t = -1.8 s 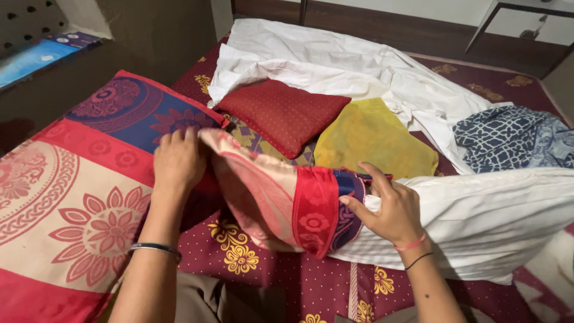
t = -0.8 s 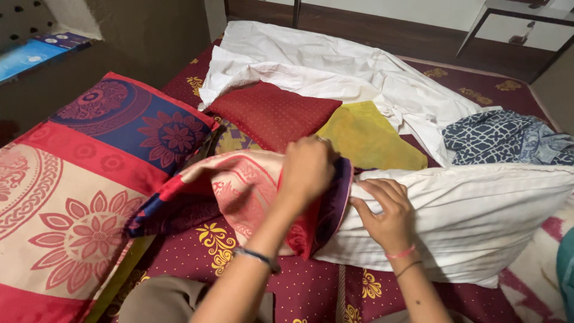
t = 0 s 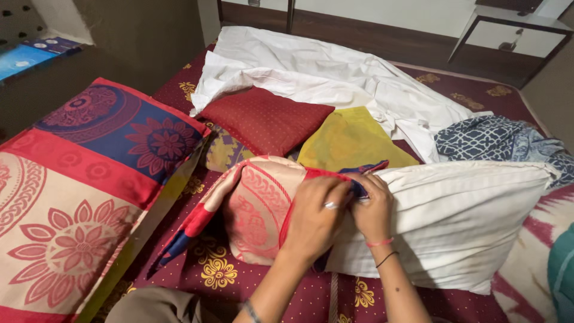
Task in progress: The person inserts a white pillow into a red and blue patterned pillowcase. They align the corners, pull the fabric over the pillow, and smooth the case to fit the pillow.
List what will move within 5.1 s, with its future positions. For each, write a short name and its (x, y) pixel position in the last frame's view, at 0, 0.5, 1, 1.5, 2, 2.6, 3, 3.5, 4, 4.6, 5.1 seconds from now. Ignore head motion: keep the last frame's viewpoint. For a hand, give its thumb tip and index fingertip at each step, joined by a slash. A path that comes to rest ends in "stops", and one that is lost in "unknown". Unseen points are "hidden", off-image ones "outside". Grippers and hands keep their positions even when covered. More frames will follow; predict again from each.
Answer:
red and blue patterned pillowcase: (267, 206) (267, 206) (276, 217) (283, 224) (284, 227) (281, 219) (284, 222) (282, 221) (285, 221) (284, 215) (285, 212)
left hand: (344, 201)/(344, 186) (320, 199)/(304, 187) (359, 221)/(360, 208) (301, 167)/(296, 164) (312, 194)/(311, 188) (371, 200)/(366, 195) (323, 193)/(315, 173) (272, 176)/(261, 172) (260, 175)/(255, 173) (258, 164)/(249, 163) (299, 179)/(282, 180)
right hand: (352, 190)/(349, 174) (364, 211)/(354, 191) (358, 195)/(355, 192) (353, 197)/(355, 198) (353, 204)/(356, 202) (385, 185)/(369, 165) (342, 200)/(348, 184) (340, 194)/(349, 182) (338, 191)/(350, 182) (338, 182)/(352, 175) (343, 170)/(350, 166)

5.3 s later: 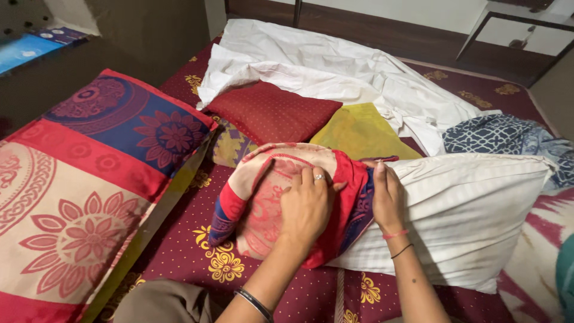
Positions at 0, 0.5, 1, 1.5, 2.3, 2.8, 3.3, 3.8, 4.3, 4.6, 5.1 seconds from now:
white striped pillow: (434, 219) (435, 220) (441, 225) (448, 231) (449, 233) (444, 228) (443, 229) (443, 227) (437, 223) (439, 221) (440, 217)
red and blue patterned pillowcase: (291, 202) (295, 211) (302, 220) (306, 236) (308, 245) (310, 229) (300, 222) (287, 211) (282, 204) (291, 214) (305, 214)
left hand: (343, 185)/(319, 181) (365, 211)/(366, 197) (306, 152)/(317, 146) (334, 211)/(334, 207) (366, 209)/(370, 206) (344, 191)/(351, 185) (276, 223)/(253, 180) (224, 171)/(235, 130) (330, 203)/(321, 189) (360, 223)/(359, 205) (300, 193)/(313, 173)
right hand: (382, 164)/(367, 165) (376, 173)/(364, 169) (359, 195)/(366, 184) (361, 230)/(368, 217) (346, 241)/(389, 190) (333, 217)/(351, 188) (335, 199)/(354, 191) (334, 193)/(355, 186) (366, 180)/(358, 177) (363, 180)/(354, 175) (346, 195)/(361, 169)

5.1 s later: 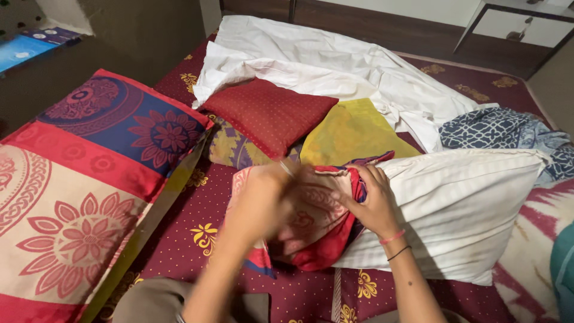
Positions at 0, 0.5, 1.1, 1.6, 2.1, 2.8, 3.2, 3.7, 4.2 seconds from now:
white striped pillow: (429, 213) (430, 216) (434, 224) (432, 223) (426, 222) stops
red and blue patterned pillowcase: (296, 214) (295, 227) (300, 240) (301, 229) (287, 210) (282, 214) (289, 208) (286, 207) (290, 213)
left hand: (289, 193)/(301, 173) (309, 194)/(315, 193) (337, 208)/(343, 208) (300, 179)/(299, 162) (305, 205)/(280, 175) (340, 224)/(343, 209) (293, 230)/(283, 214) (242, 168)/(226, 135) (304, 157)/(283, 168)
right hand: (336, 193)/(350, 167) (330, 221)/(346, 187) (323, 245)/(366, 188) (326, 222)/(344, 198) (330, 189)/(341, 181) (331, 181)/(340, 176) (322, 192)/(345, 167) (322, 191)/(347, 168) (322, 200)/(344, 175)

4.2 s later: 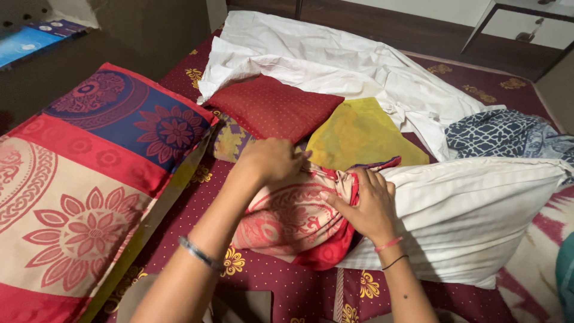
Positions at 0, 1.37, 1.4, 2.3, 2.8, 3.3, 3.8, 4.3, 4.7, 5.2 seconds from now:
red and blue patterned pillowcase: (294, 211) (287, 202) (289, 202) (293, 216) (292, 218) (288, 212) (283, 206) (287, 215) (291, 220) (311, 215)
left hand: (311, 154)/(288, 166) (303, 222)/(298, 207) (303, 222)/(303, 209) (317, 172)/(302, 169) (338, 184)/(331, 181) (301, 197)/(288, 185) (326, 223)/(328, 211) (314, 160)/(305, 154) (292, 174)/(281, 187) (285, 173)/(275, 189)
right hand: (327, 199)/(350, 174) (322, 178)/(339, 169) (323, 177)/(340, 169) (316, 195)/(339, 175) (333, 205)/(340, 172) (327, 192)/(333, 177) (323, 179)/(336, 168) (322, 193)/(331, 171) (367, 194)/(381, 193) (411, 180)/(421, 187)

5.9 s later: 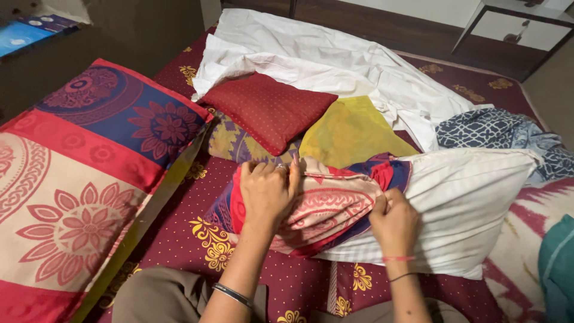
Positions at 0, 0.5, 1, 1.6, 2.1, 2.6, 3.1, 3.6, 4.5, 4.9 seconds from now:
white striped pillow: (426, 212) (426, 210) (425, 212) (401, 199) (386, 193) (389, 199) (395, 216) (409, 221) (402, 221) (405, 224)
red and blue patterned pillowcase: (309, 205) (303, 208) (290, 204) (295, 174) (284, 170) (285, 167) (270, 187) (280, 182) (278, 192) (279, 192)
left hand: (295, 162)/(283, 175) (328, 193)/(298, 183) (360, 181)/(344, 151) (280, 189)/(261, 170) (289, 244)/(274, 245) (308, 218)/(293, 223) (306, 197)/(290, 196) (355, 214)/(347, 218) (318, 203)/(309, 204) (321, 228)/(315, 212)
right hand: (382, 193)/(383, 199) (369, 167)/(363, 173) (373, 170)/(363, 175) (358, 176)/(370, 167) (336, 235)/(330, 234) (361, 220)/(354, 211) (356, 206)/(347, 197) (356, 196)/(349, 196) (362, 220)/(349, 220) (365, 212)/(347, 219)

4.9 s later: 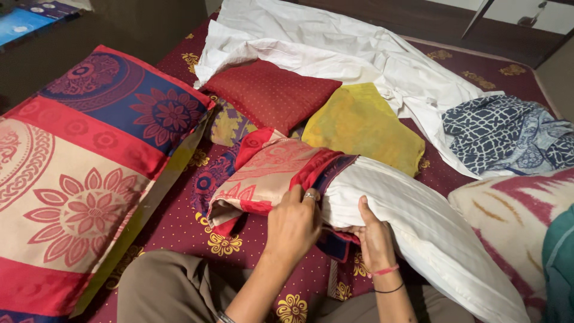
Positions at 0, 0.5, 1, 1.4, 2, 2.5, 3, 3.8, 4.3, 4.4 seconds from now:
white striped pillow: (404, 211) (404, 213) (416, 222) (418, 221) (419, 220) (418, 224) (420, 226) (440, 234) (428, 214) (422, 209)
red and blue patterned pillowcase: (276, 178) (274, 179) (285, 183) (286, 184) (289, 179) (289, 181) (290, 184) (291, 187) (297, 182) (294, 181)
left hand: (318, 213)/(312, 197) (329, 216)/(305, 210) (362, 235)/(361, 228) (306, 208)/(293, 226) (343, 206)/(339, 212) (336, 212)/(323, 214) (285, 201)/(278, 168) (263, 163)/(253, 137) (276, 155)/(264, 120) (274, 150)/(267, 126)
right hand: (364, 198)/(345, 205) (359, 200)/(344, 204) (374, 193)/(363, 208) (359, 195)/(355, 196) (382, 185)/(378, 208) (353, 195)/(349, 197) (357, 193)/(350, 196) (353, 168)/(375, 169) (336, 151)/(343, 145) (338, 152)/(341, 146)

